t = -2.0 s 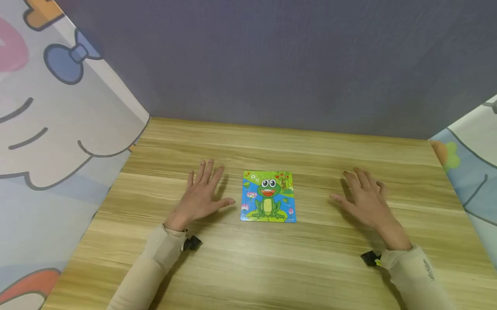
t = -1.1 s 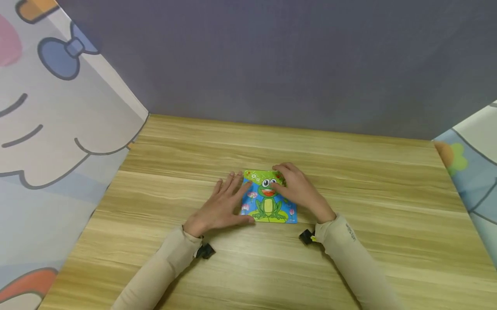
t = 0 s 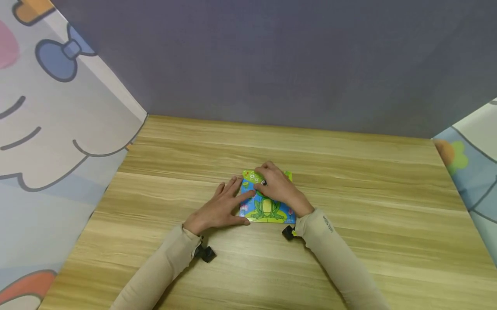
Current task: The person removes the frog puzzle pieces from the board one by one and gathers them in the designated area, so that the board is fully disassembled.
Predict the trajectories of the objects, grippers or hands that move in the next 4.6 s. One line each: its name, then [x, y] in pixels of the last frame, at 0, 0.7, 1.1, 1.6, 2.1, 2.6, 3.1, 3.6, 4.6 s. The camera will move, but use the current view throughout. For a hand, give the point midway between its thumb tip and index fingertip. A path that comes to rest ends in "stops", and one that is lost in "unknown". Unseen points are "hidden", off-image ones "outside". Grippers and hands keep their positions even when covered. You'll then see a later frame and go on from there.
green and blue corner puzzle piece: [252, 180] [252, 181] [252, 180] [252, 180] [251, 180] [252, 180] [253, 179] [252, 179] [266, 172]
right hand: [253, 179] [251, 181] [251, 182] [251, 183] [248, 182] [248, 182] [249, 180] [253, 178] [268, 168]

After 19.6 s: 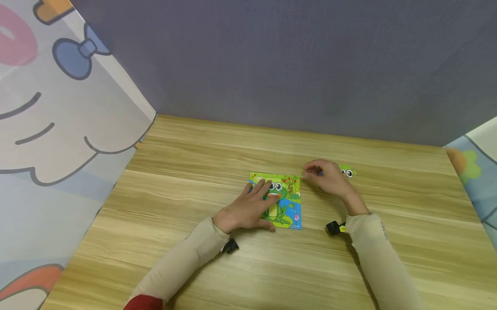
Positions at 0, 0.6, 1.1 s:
right hand: [306, 173] [284, 185] [283, 192]

